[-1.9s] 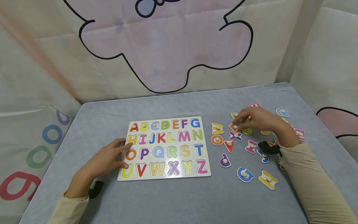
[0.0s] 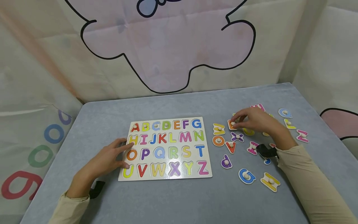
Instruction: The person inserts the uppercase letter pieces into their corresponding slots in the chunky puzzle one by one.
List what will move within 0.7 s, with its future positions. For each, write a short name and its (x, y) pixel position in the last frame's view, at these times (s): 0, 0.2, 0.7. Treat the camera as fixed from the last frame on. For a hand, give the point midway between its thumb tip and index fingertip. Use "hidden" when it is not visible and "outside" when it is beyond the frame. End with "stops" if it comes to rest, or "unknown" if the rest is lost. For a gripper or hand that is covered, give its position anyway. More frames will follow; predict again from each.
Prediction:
orange letter E piece: (232, 124) (230, 122) (209, 119)
right hand: (235, 125) (232, 122) (212, 120)

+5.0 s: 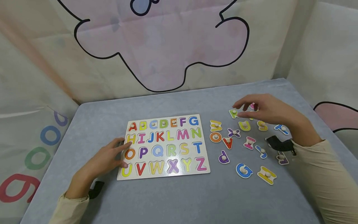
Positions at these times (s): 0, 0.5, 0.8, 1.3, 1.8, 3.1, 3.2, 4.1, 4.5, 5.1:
purple letter F piece: (282, 158) (282, 158) (282, 158) (282, 158) (282, 157) (254, 132) (251, 131) (242, 131) (240, 129) (217, 121)
right hand: (239, 113) (266, 106) (263, 121) (272, 155) (280, 159) (259, 135) (255, 133) (247, 133) (246, 130) (221, 122)

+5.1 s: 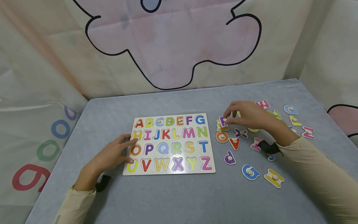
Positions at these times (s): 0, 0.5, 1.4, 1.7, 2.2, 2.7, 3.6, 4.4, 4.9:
purple letter F piece: (224, 121) (199, 118) (189, 120) stops
right hand: (228, 122) (202, 117) (191, 120) (192, 121) (191, 121) (200, 123) (247, 169) (254, 177) (251, 172)

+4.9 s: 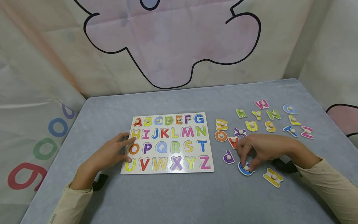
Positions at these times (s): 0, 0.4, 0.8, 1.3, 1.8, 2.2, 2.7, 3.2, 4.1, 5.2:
blue letter G piece: (246, 168) (237, 150) (226, 133) (213, 118) (201, 118) stops
right hand: (250, 172) (240, 153) (228, 136) (215, 120) (204, 118) (201, 117) (199, 119) (199, 120) (219, 106) (280, 180)

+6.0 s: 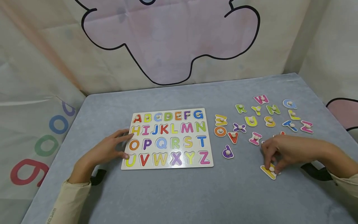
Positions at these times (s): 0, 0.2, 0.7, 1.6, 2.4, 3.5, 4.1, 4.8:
yellow letter H piece: (270, 170) (259, 160) (231, 135) (168, 124) (138, 125) (134, 130) stops
right hand: (274, 174) (263, 164) (235, 138) (170, 126) (140, 127) (134, 129) (184, 122) (249, 133)

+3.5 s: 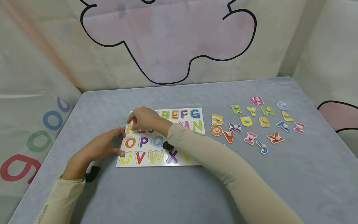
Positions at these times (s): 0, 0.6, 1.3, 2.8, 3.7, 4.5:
pink letter I piece: (250, 138) (250, 138) (250, 138) (248, 136) (240, 129) (204, 119)
right hand: (131, 127) (182, 120) (245, 133) (251, 139) (243, 133) (206, 121)

